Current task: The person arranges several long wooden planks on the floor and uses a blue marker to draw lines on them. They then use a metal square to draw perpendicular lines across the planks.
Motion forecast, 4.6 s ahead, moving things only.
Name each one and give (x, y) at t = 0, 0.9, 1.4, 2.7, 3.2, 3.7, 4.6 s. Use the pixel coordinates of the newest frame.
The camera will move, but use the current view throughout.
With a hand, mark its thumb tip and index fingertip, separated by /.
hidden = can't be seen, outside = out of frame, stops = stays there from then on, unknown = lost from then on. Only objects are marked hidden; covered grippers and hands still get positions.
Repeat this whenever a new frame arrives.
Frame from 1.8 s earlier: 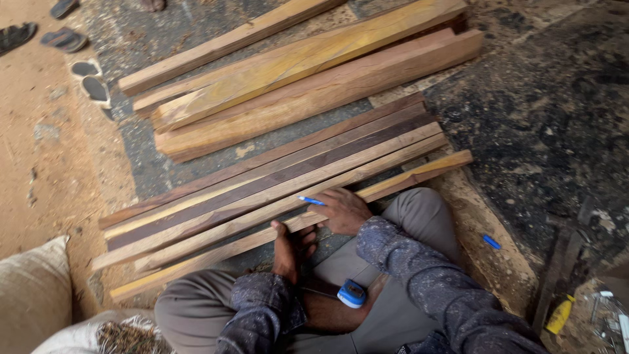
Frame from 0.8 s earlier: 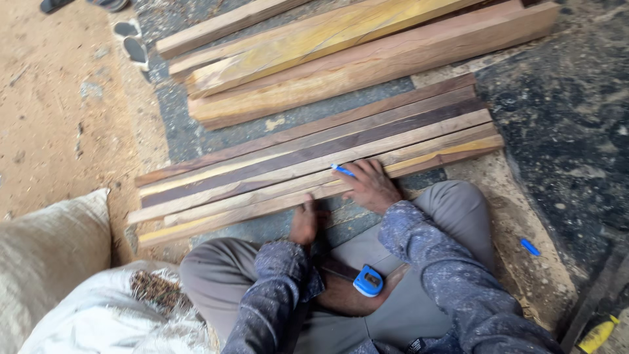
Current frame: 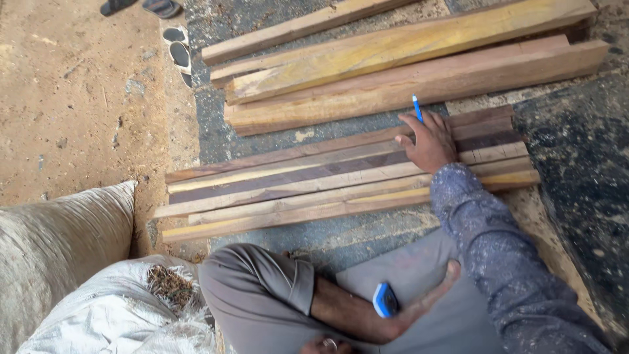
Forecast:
blue and white marker: (418, 110) (379, 62) (354, 66) (355, 60) (350, 73) (325, 97) (453, 41)
reddish-brown plank with tan face: (418, 89) (371, 81) (344, 78) (327, 84) (333, 78) (324, 100) (328, 118)
left hand: (359, 347)/(357, 319) (305, 179)/(290, 154) (260, 130)/(262, 99) (131, 174)/(130, 164) (217, 110)/(192, 104) (243, 131)/(249, 116) (254, 142)/(255, 133)
right hand: (397, 139)/(402, 115) (382, 114)/(379, 83) (361, 112)/(354, 85) (343, 93)/(358, 89) (334, 107)/(350, 94) (317, 125)/(327, 111) (422, 53)/(420, 49)

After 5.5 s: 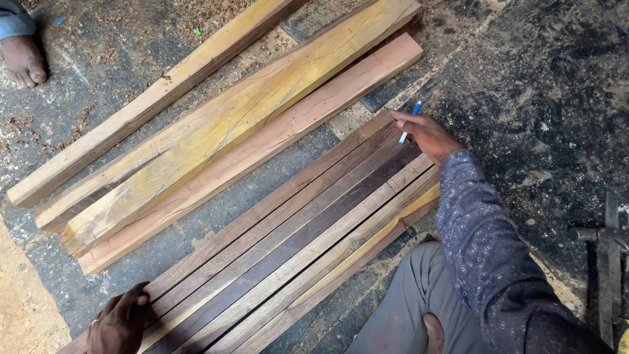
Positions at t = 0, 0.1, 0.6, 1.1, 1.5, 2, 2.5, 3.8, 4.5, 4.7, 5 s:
blue and white marker: (411, 121) (410, 123) (414, 124) (433, 119) (435, 121) (413, 139) (416, 112) (452, 74) (353, 187) stops
reddish-brown plank with tan face: (241, 226) (241, 228) (246, 226) (247, 225) (242, 225) (242, 227) (236, 229) (234, 235) (230, 248) stops
yellow plank: (246, 118) (246, 118) (246, 118) (246, 118) (246, 118) (246, 118) (246, 118) (246, 118) (246, 118) (260, 128) (256, 166)
left hand: (144, 297)/(146, 285) (144, 298)/(144, 284) (148, 292)/(142, 286) (144, 291)/(140, 287) (143, 290)/(140, 286) (143, 289)/(142, 285) (134, 290)/(135, 290) (132, 295)/(133, 293) (172, 215)/(132, 179) (168, 223)/(140, 196) (186, 283)/(138, 257)
right hand: (400, 124)/(391, 115) (399, 125)/(389, 115) (407, 115)/(396, 112) (427, 105)/(407, 98) (446, 111)/(415, 102) (421, 122)/(402, 110) (430, 103)/(417, 87) (448, 61)/(450, 39) (334, 186)/(325, 174) (335, 184)/(326, 173) (340, 177)/(327, 168)

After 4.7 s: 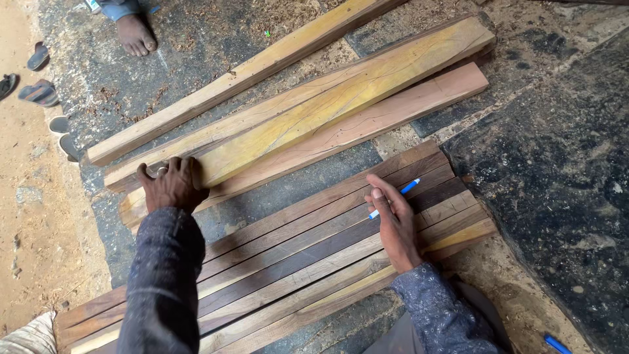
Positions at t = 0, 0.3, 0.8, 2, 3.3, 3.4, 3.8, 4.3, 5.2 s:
blue and white marker: (396, 198) (396, 198) (398, 225) hidden (517, 254) (516, 253) (533, 251) (524, 261) hidden
yellow plank: (313, 115) (306, 166) (348, 293) (490, 348) (521, 343) (517, 342) (536, 349) (522, 343) outside
left hand: (211, 191)/(191, 162) (216, 255)/(180, 221) outside/(206, 335) outside outside outside outside outside outside
right hand: (377, 192)/(370, 177) (384, 187)/(372, 172) (417, 217)/(380, 198) (503, 277)/(479, 249) (519, 246)/(522, 281) (518, 245)/(520, 279) (535, 245)/(535, 279) (526, 256)/(524, 278) (386, 337)/(354, 321)

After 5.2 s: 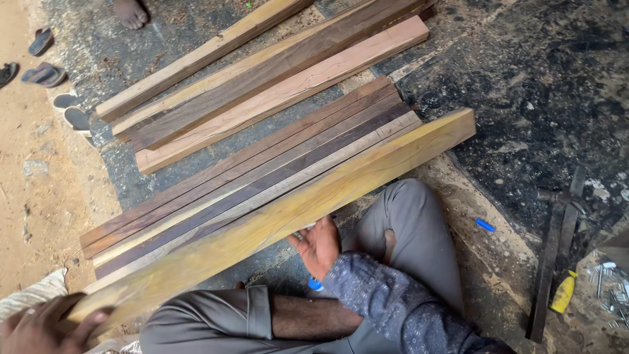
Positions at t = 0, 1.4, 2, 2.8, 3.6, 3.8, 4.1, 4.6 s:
blue and white marker: hidden (461, 158) (452, 164) (446, 148) (352, 110) (350, 112) stops
yellow plank: (280, 218) (313, 219) (300, 231) (289, 227) (304, 214) stops
pale pink plank: (285, 93) (285, 93) (285, 93) (285, 93) (272, 64) stops
left hand: (105, 313)/(80, 298) (159, 318)/(141, 304) (151, 321)/(135, 307) (159, 312)/(137, 299) (255, 125)/(247, 103) (267, 112)/(260, 92) (259, 106)/(256, 94) (280, 95)/(262, 94)
right hand: (323, 206)/(301, 203) (424, 175)/(438, 146) (421, 173)/(437, 148) (417, 176)/(430, 137) (327, 115)/(332, 106) (326, 118)/(330, 108) stops

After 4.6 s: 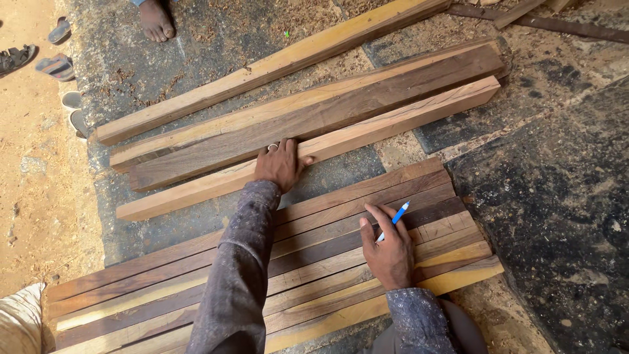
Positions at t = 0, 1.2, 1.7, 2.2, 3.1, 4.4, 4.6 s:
blue and white marker: (394, 220) (403, 222) (370, 219) (368, 191) (338, 169) (336, 171) (339, 167)
pale pink plank: (310, 151) (82, 202) (162, 228) (258, 198) (272, 206) stops
left hand: (312, 158)/(291, 148) (101, 139)/(145, 155) (194, 183)/(213, 193) (207, 202)/(220, 190) (223, 214)/(213, 215) (219, 221)/(204, 213) (219, 221)/(204, 211)
right hand: (362, 222)/(368, 206) (369, 226)/(375, 208) (339, 212)/(345, 190) (352, 190)/(338, 172) (333, 194)/(327, 173) (335, 190)/(326, 171) (336, 188)/(327, 168)

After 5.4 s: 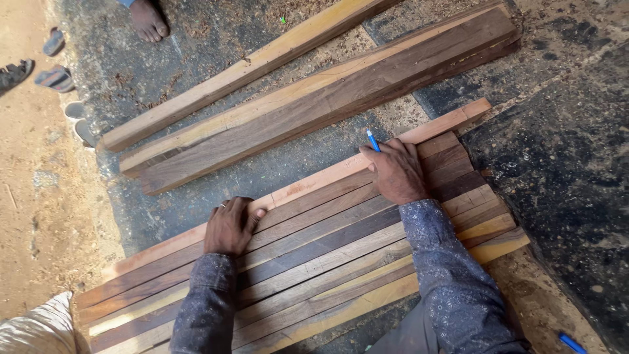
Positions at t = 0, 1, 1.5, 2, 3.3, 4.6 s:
blue and white marker: (374, 143) hidden hidden hidden (513, 131) (543, 136)
pale pink plank: (305, 186) (302, 194) (299, 193) (315, 194) (292, 198) (232, 240)
left hand: (264, 210)/(249, 204) (269, 212)/(258, 203) (266, 212)/(256, 201) (282, 208)/(270, 197) (267, 217)/(253, 206) (197, 273)/(166, 253)
right hand: (371, 169)/(362, 150) (364, 188)/(371, 167) (364, 187)/(371, 169) unknown

